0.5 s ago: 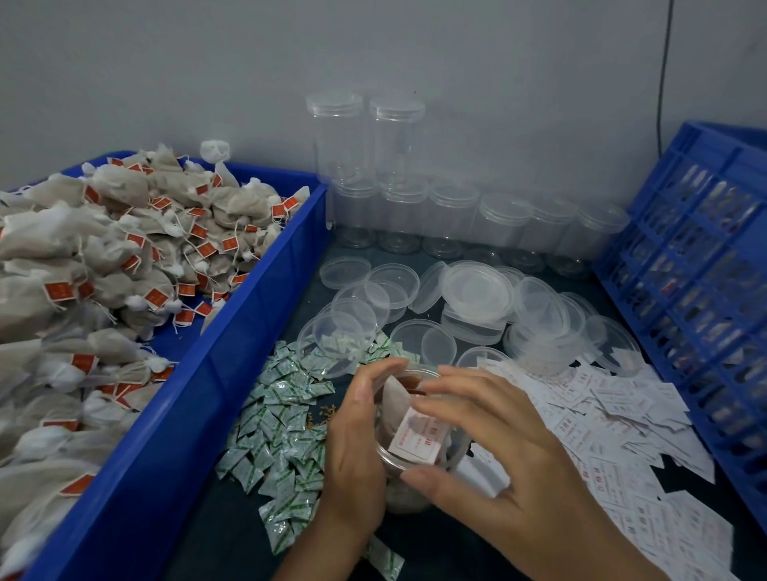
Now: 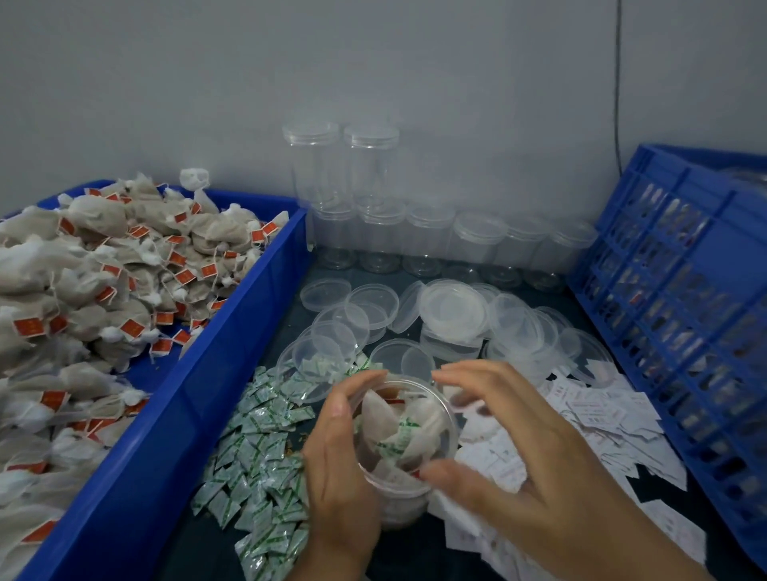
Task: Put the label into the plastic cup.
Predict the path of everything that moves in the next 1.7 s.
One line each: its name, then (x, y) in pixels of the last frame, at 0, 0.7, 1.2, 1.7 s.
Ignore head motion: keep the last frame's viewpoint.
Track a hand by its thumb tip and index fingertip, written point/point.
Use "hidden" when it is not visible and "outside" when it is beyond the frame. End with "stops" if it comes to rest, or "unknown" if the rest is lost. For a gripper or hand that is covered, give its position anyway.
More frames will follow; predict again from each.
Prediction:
clear plastic cup with tea bags: (404, 449) outside outside outside
white paper label with red print: (401, 489) outside hidden hidden
left hand: (342, 397)/(393, 376) outside outside outside
right hand: (425, 476)/(415, 374) outside outside outside

